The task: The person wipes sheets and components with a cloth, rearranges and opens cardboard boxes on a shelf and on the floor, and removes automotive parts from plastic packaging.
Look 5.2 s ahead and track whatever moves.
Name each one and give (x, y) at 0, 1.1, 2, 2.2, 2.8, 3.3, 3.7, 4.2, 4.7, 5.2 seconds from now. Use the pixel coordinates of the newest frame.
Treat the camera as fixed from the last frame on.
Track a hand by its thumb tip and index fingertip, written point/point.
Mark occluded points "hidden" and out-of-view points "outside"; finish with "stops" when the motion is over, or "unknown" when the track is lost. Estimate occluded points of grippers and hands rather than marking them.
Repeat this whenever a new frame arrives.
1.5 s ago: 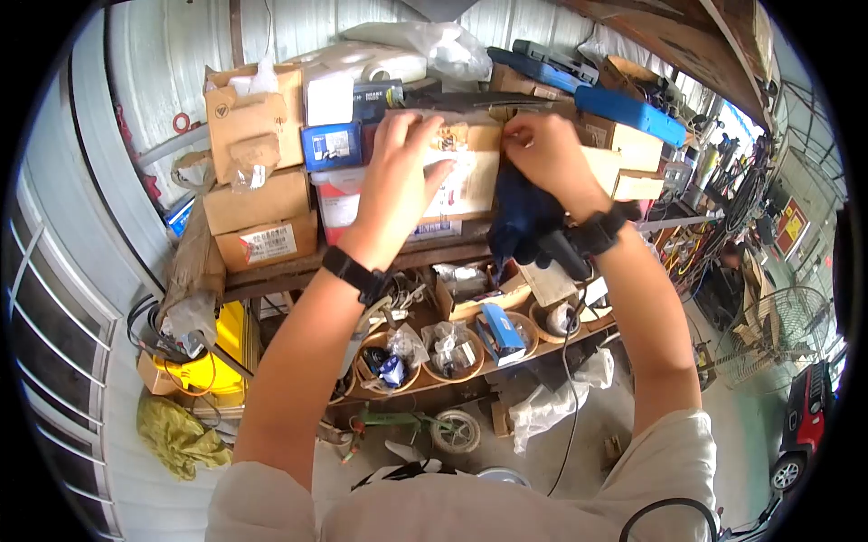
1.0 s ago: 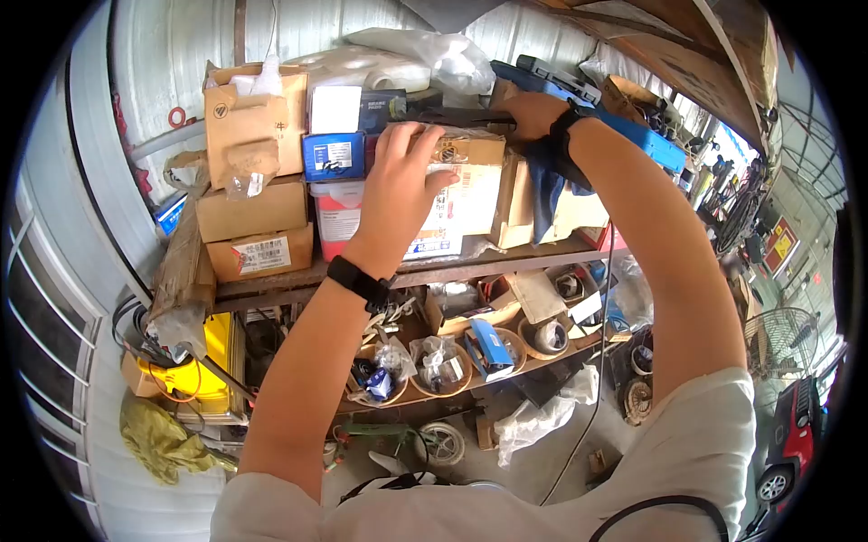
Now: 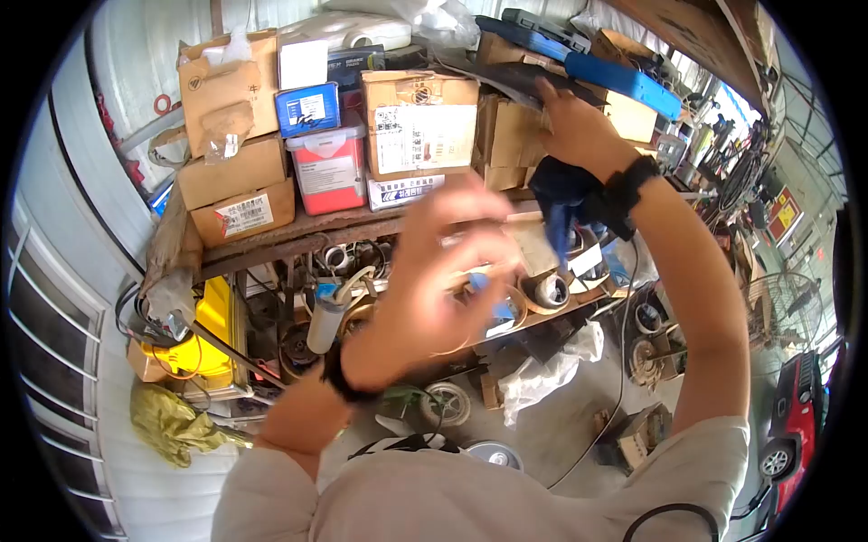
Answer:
dark blue cloth: (563, 194) outside outside outside outside (553, 538) (525, 501) (536, 531) (603, 532) (622, 505)
cardboard box with bubble-wrapped part: hidden (495, 513) (495, 513) (495, 513) (495, 513) (495, 513) (491, 514) (503, 519) (567, 521) (578, 486)
left hand: (498, 269)/(517, 252) (494, 538)/outside (443, 476)/(461, 462) (461, 492)/(479, 476) (500, 484)/(515, 470) (507, 502)/(513, 492) (513, 537)/(517, 529) (516, 529)/(519, 522) (532, 526)/(536, 516) (557, 498)/(562, 489)
right hand: (551, 125)/(543, 87) (518, 537)/outside outside outside outside/(591, 541) (556, 528)/(556, 523) (510, 496)/(510, 493) (512, 531)/(512, 532) (579, 535)/(578, 536) (599, 518)/(599, 516)

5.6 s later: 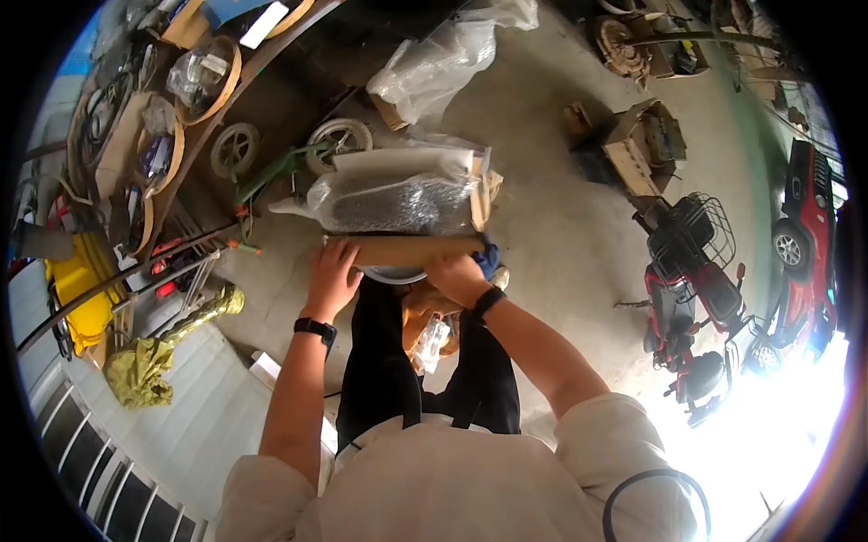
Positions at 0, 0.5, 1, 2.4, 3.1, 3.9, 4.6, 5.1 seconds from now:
dark blue cloth: (486, 257) (477, 280) (523, 224) (523, 170) (527, 332) (379, 370) (285, 481) (254, 483)
cardboard box with bubble-wrapped part: (404, 210) (398, 244) (426, 215) (413, 197) (353, 524) stops
clear plastic bag with metal link rod: (448, 141) (448, 141) (448, 141) (525, 134) (398, 237) (289, 227) (275, 165) (316, 227)
left hand: (355, 267)/(358, 248) (349, 286)/(350, 273) (408, 201)/(400, 189) (413, 213)/(401, 188) (363, 313)/(383, 258) (282, 436)/(265, 318) (337, 442)/(305, 387) (340, 485)/(335, 414)
right hand: (435, 271)/(437, 267) (484, 270)/(490, 269) (525, 211)/(524, 210) (523, 154)/(534, 156) (541, 273)/(549, 253) (414, 310)/(413, 210) (293, 499)/(239, 479) (287, 496)/(254, 477)

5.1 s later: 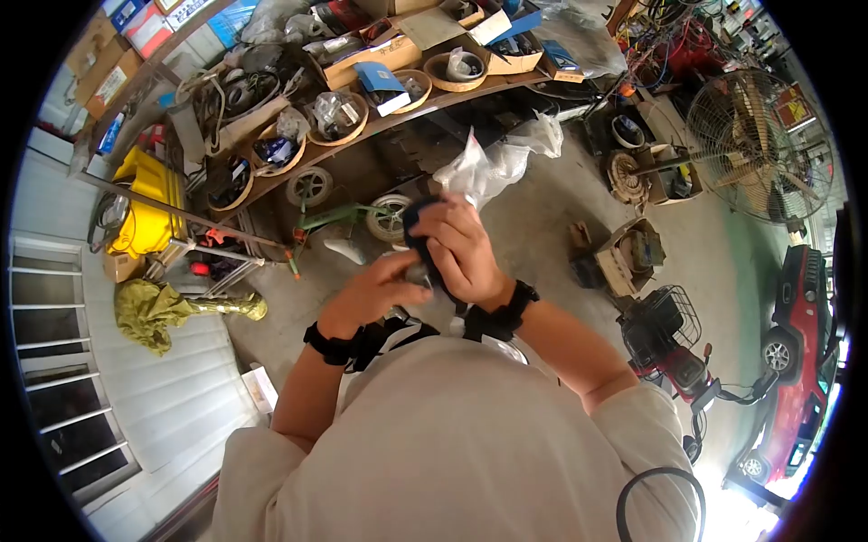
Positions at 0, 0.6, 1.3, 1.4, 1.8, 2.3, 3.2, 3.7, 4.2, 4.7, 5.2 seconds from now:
dark blue cloth: (422, 230) (439, 235) (427, 218) (414, 224) (503, 212) (498, 196) (419, 175) (432, 185) (443, 207) (486, 206) (525, 175)
clear plastic bag with metal link rod: (454, 190) (431, 242) (425, 248) (416, 253) (413, 250) (404, 245) (387, 214) (366, 224) (402, 212) (379, 239) (401, 172)
left hand: (421, 299)/(434, 260) (421, 242)/(403, 221) (382, 288)/(367, 263) (376, 283)/(360, 258) (326, 291)/(306, 270) (344, 275)/(321, 253) (300, 246)/(309, 235) (292, 248)/(304, 236) (303, 260)/(300, 237) (272, 294)/(260, 268) (294, 230)/(294, 218)
right hand: (436, 236)/(425, 226) (440, 191)/(446, 205) (433, 202)/(437, 203) (419, 214)/(420, 215) (527, 150)/(524, 172) (440, 209)/(439, 193) (423, 219)/(400, 204) (409, 239)/(391, 223) (450, 195)/(457, 168) (494, 137)/(470, 152) (508, 144)/(525, 138)

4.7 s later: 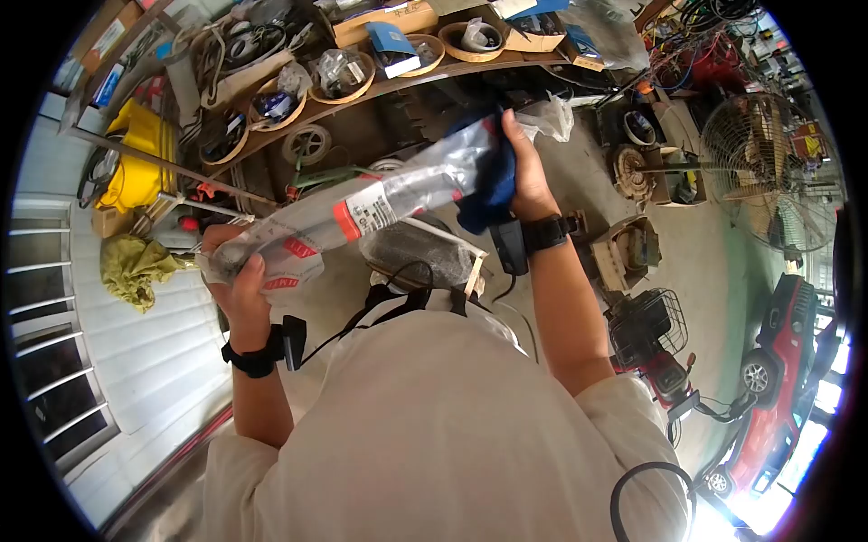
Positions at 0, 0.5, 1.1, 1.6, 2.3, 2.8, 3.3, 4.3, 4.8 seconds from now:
dark blue cloth: (491, 183) (540, 155) (479, 190) (388, 217) (390, 151) (392, 168) (402, 234) (407, 196) (423, 225)
clear plastic bag with metal link rod: (369, 207) (402, 135) (375, 178) (407, 131) (386, 173) (392, 192) (356, 199) (356, 198) (316, 199)
left hand: (249, 259)/(238, 230) (279, 190)/(281, 177) (386, 207)/(369, 164) (379, 239)/(377, 186) (373, 251)/(368, 205) (393, 255)/(383, 200) (379, 267)/(352, 193) (386, 227)/(341, 181) (355, 231)/(302, 189)
right hand: (509, 110)/(480, 123) (526, 119)/(546, 116) (522, 167)/(511, 139) (377, 206)/(363, 179) (377, 202)/(369, 177) (394, 178)/(381, 150) (423, 271)/(404, 256) (413, 178)/(398, 157) (432, 227)/(419, 189)

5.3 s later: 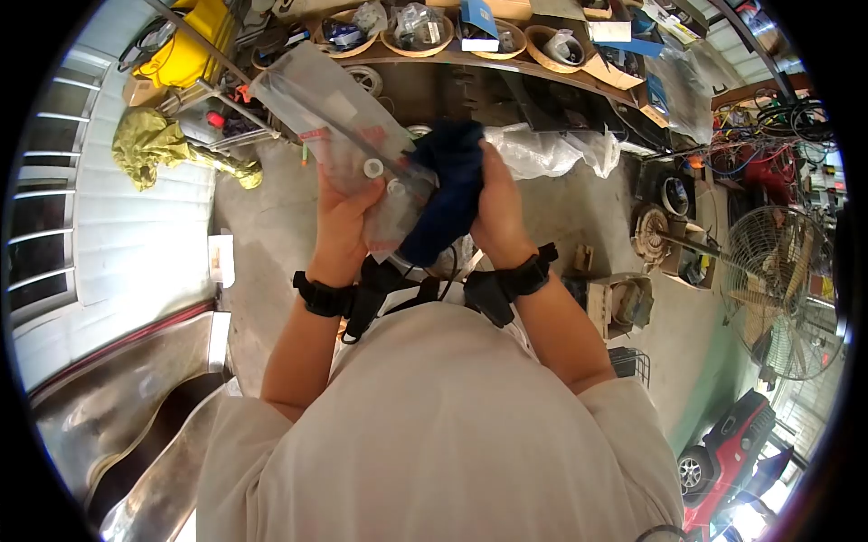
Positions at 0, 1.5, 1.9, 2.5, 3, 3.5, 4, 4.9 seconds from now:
dark blue cloth: (448, 190) (444, 189) (458, 166) (454, 176) (416, 156) (491, 158) (491, 155) (527, 152)
clear plastic bag with metal link rod: (350, 142) (411, 126) (420, 135) (400, 132) (372, 183) (436, 171) (455, 176) (454, 197)
left hand: (382, 183)/(333, 125) (408, 223)/(402, 158) (392, 240)/(397, 181) (400, 146)/(386, 118) (437, 182)/(438, 156) (421, 189)/(421, 171) (443, 189)/(440, 164) (426, 204)/(427, 181)
right hand: (488, 143)/(457, 144) (421, 165)/(422, 145) (443, 126)/(444, 110) (433, 158)/(442, 131) (406, 160)/(429, 124) (558, 82)/(520, 96) (522, 99)/(495, 130) (581, 91)/(554, 104)

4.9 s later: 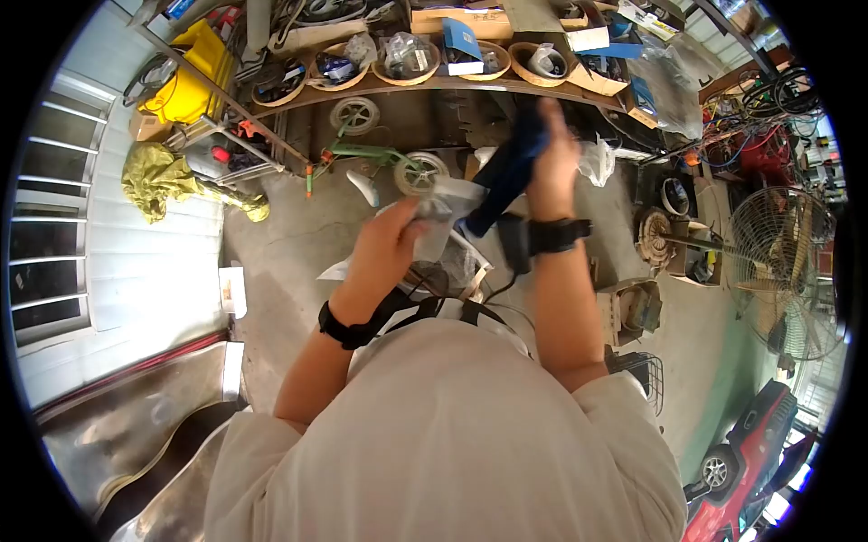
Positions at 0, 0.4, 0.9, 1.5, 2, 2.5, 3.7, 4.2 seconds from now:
dark blue cloth: (509, 165) (464, 190) (496, 182) (493, 180) (500, 174) (475, 191) (458, 197) (488, 182)
clear plastic bag with metal link rod: (442, 214) (424, 192) (437, 194) (439, 197) (418, 181) (430, 182) (419, 162) (394, 172)
left hand: (417, 222)/(416, 201) (414, 204)/(409, 182) (413, 205)/(409, 188) (428, 210)/(424, 193) (400, 193)/(392, 178) (420, 200)/(415, 185) (403, 179)/(397, 162) (370, 168)/(366, 154)
right hand: (552, 100)/(529, 117) (491, 148)/(456, 151) (550, 141)/(507, 134) (485, 149)/(492, 145) (539, 150)/(514, 136) (473, 156)/(470, 155) (443, 187)/(452, 169) (498, 167)/(486, 155)

